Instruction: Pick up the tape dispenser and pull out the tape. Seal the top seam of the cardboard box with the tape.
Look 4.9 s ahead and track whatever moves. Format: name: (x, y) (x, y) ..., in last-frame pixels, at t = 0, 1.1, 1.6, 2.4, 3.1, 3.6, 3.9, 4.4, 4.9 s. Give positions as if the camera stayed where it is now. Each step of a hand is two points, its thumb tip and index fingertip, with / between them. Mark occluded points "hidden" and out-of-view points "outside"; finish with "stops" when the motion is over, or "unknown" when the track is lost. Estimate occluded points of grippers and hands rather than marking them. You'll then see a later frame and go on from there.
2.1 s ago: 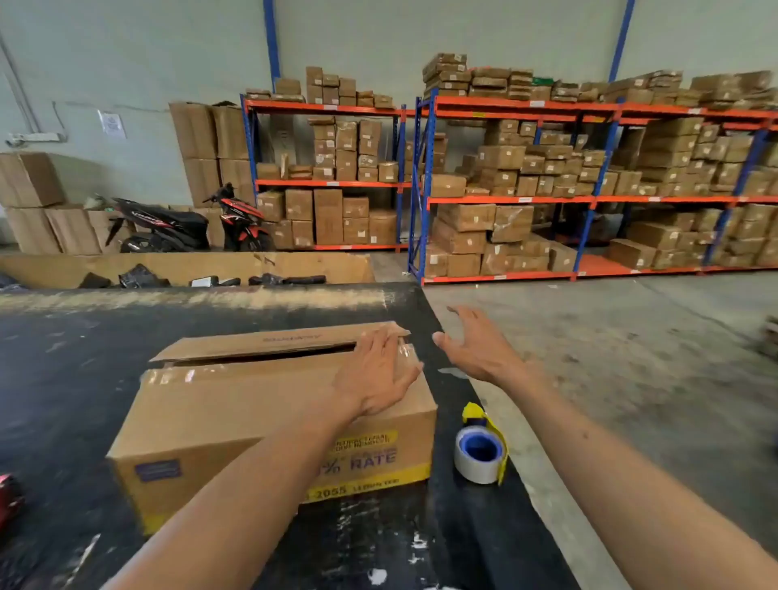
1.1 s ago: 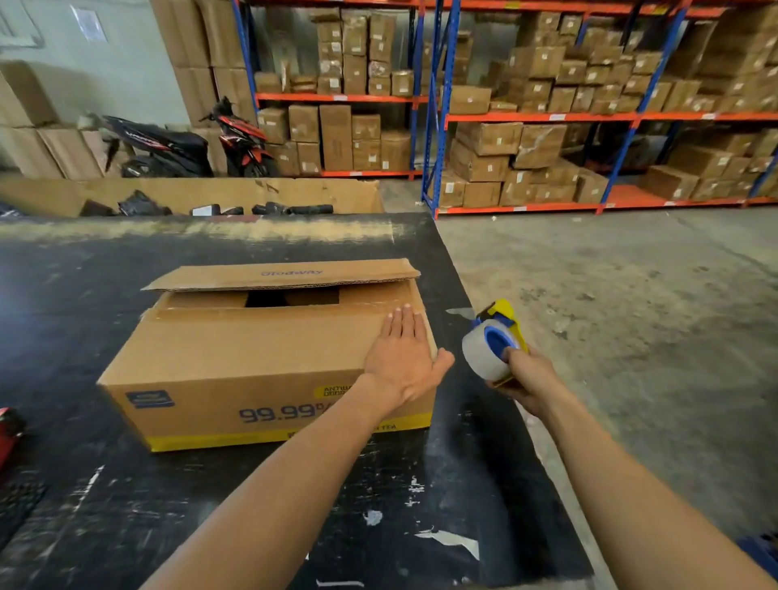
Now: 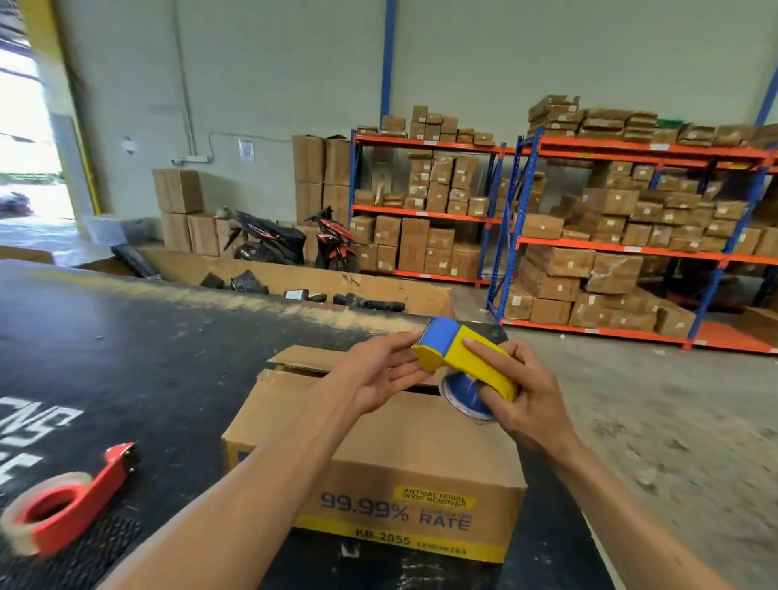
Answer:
yellow and blue tape dispenser: (468, 367) (331, 355) (324, 359) (324, 357) (399, 374) (416, 386) (462, 387) (480, 395) (532, 401)
left hand: (421, 339)/(426, 345) (266, 355)/(267, 350) (263, 384)/(261, 382) (279, 363)/(270, 380) (291, 367)/(278, 379) (366, 398)/(356, 377) (363, 398)/(354, 377) (421, 419)/(421, 393) (426, 419)/(426, 395)
right hand: (481, 383)/(470, 336) (350, 361)/(335, 348) (343, 363)/(328, 352) (327, 360)/(322, 353) (400, 380)/(390, 370) (400, 382)/(391, 373) (444, 387)/(431, 378) (456, 393)/(446, 383) (508, 400)/(491, 387)

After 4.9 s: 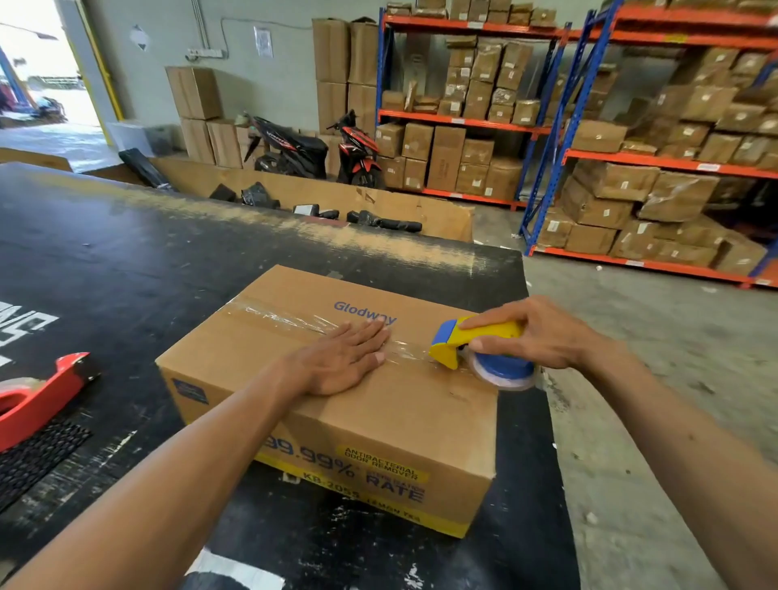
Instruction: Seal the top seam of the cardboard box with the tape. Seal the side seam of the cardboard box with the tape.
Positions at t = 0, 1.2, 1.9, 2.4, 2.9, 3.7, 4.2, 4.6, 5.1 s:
brown Glodway cardboard box: (338, 383) (338, 383) (338, 383) (361, 359) (365, 373) (344, 382) stops
yellow and blue tape dispenser: (489, 347) (578, 386) (534, 408) (560, 348) (425, 296) (356, 377) (300, 387) (286, 432) (275, 444)
left hand: (382, 353)/(390, 325) (489, 419)/(441, 343) (508, 367)/(460, 342) (467, 392)/(460, 345) (397, 448)/(402, 370) (304, 333)/(343, 361) (260, 341)/(278, 340) (190, 367)/(189, 338) (187, 395)/(181, 366)
right hand: (473, 340)/(458, 323) (574, 393)/(558, 365) (522, 425)/(504, 401) (553, 325)/(552, 309) (437, 281)/(438, 259) (351, 382)/(366, 327) (300, 414)/(294, 360) (272, 457)/(280, 402) (256, 487)/(262, 438)

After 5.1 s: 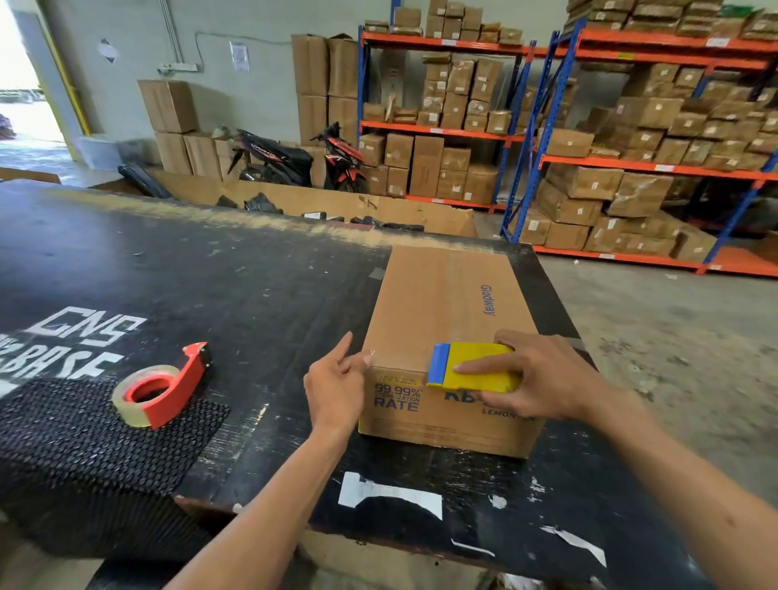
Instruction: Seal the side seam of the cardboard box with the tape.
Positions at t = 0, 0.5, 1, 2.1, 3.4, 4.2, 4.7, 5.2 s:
yellow and blue tape dispenser: (477, 367) (476, 369) (472, 365) (541, 375) (645, 390) (631, 378) (603, 337) (562, 322)
left hand: (369, 351)/(350, 332) (364, 356)/(336, 332) (420, 371)/(428, 337) (466, 383)/(483, 348) (529, 367)/(520, 336) (557, 376)/(535, 342) (483, 340)/(468, 312) (408, 337)/(397, 329)
right hand: (476, 394)/(457, 368) (473, 392)/(455, 368) (473, 390)/(455, 370) (551, 406)/(521, 381) (666, 422)/(630, 387) (646, 426)/(628, 397) (611, 382)/(597, 349) (560, 355)/(549, 327)

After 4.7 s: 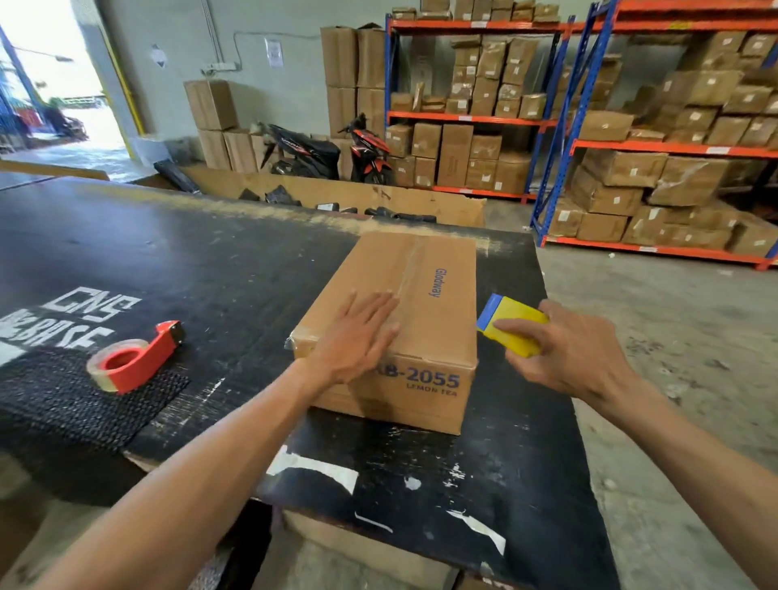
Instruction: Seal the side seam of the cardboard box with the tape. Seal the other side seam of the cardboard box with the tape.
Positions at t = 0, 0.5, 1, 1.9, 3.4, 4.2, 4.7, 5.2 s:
brown Glodway cardboard box: (395, 326) (395, 326) (393, 323) (355, 335) (410, 323) (390, 325) stops
yellow and blue tape dispenser: (513, 325) (471, 308) (491, 294) (477, 294) (464, 300) (427, 316) (382, 322) (379, 328)
left hand: (394, 324)/(393, 297) (332, 320)/(334, 313) (475, 325)/(423, 299) (408, 356)/(388, 303) (420, 367)/(423, 315) (374, 325)/(376, 303) (339, 292)/(352, 291) (276, 325)/(275, 303)
right hand: (517, 371)/(506, 337) (465, 341)/(459, 313) (477, 303)/(483, 280) (468, 276)/(474, 262) (457, 283)/(462, 267) (416, 317)/(420, 290) (383, 348)/(374, 313) (377, 350)/(363, 321)

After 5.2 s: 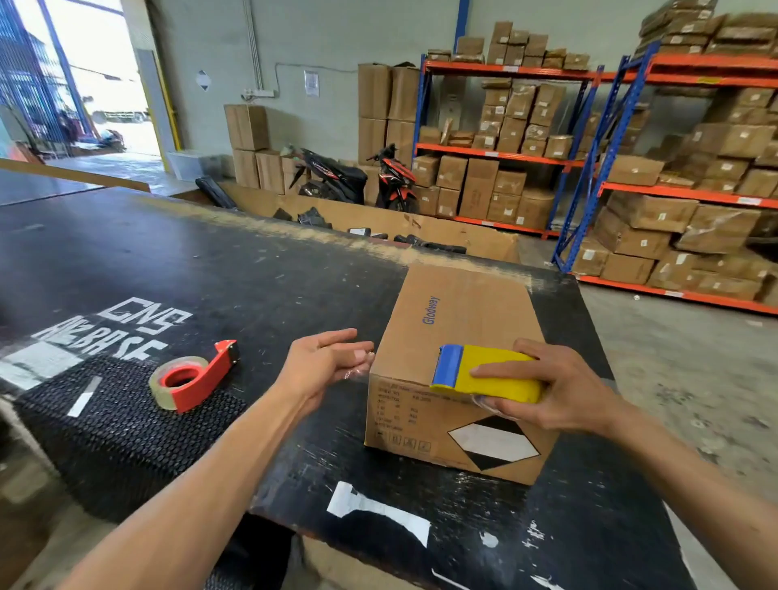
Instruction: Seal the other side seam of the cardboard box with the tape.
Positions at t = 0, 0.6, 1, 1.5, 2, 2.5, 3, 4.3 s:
yellow and blue tape dispenser: (489, 375) (480, 387) (483, 385) (492, 388) (583, 411) (600, 420) (687, 433) (639, 433)
left hand: (362, 358)/(357, 335) (375, 364)/(364, 338) (383, 344)/(388, 308) (429, 383)/(433, 355) (438, 386)/(448, 353) (497, 404)/(508, 365) (500, 403)/(510, 364) (492, 401)/(491, 352)
right hand: (486, 398)/(470, 365) (477, 419)/(459, 392) (476, 414)/(458, 390) (489, 420)/(468, 394) (583, 448)/(552, 413) (604, 455)/(569, 420) (688, 472)/(648, 430) (626, 461)/(605, 431)

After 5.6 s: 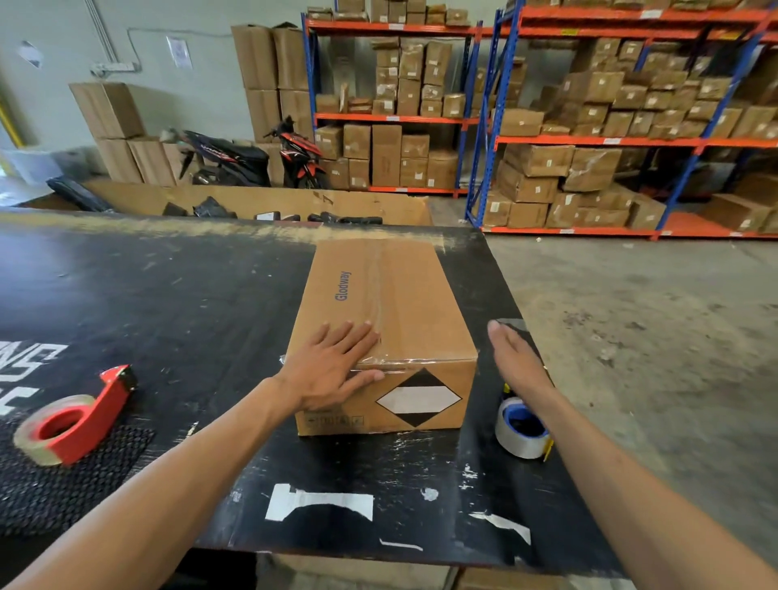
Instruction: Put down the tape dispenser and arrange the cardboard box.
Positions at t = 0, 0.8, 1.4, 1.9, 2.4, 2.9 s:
brown Glodway cardboard box: (381, 333) (366, 327) (350, 331) (352, 328) (356, 316) (353, 314)
left hand: (378, 371)/(376, 329) (370, 337)/(338, 311) (338, 382)/(308, 314) (307, 349)/(290, 302) (306, 330)/(299, 291) (305, 330)/(300, 291)
right hand: (492, 318)/(499, 321) (412, 316)/(428, 302) (379, 316)/(387, 305) (415, 332)/(428, 308) stops

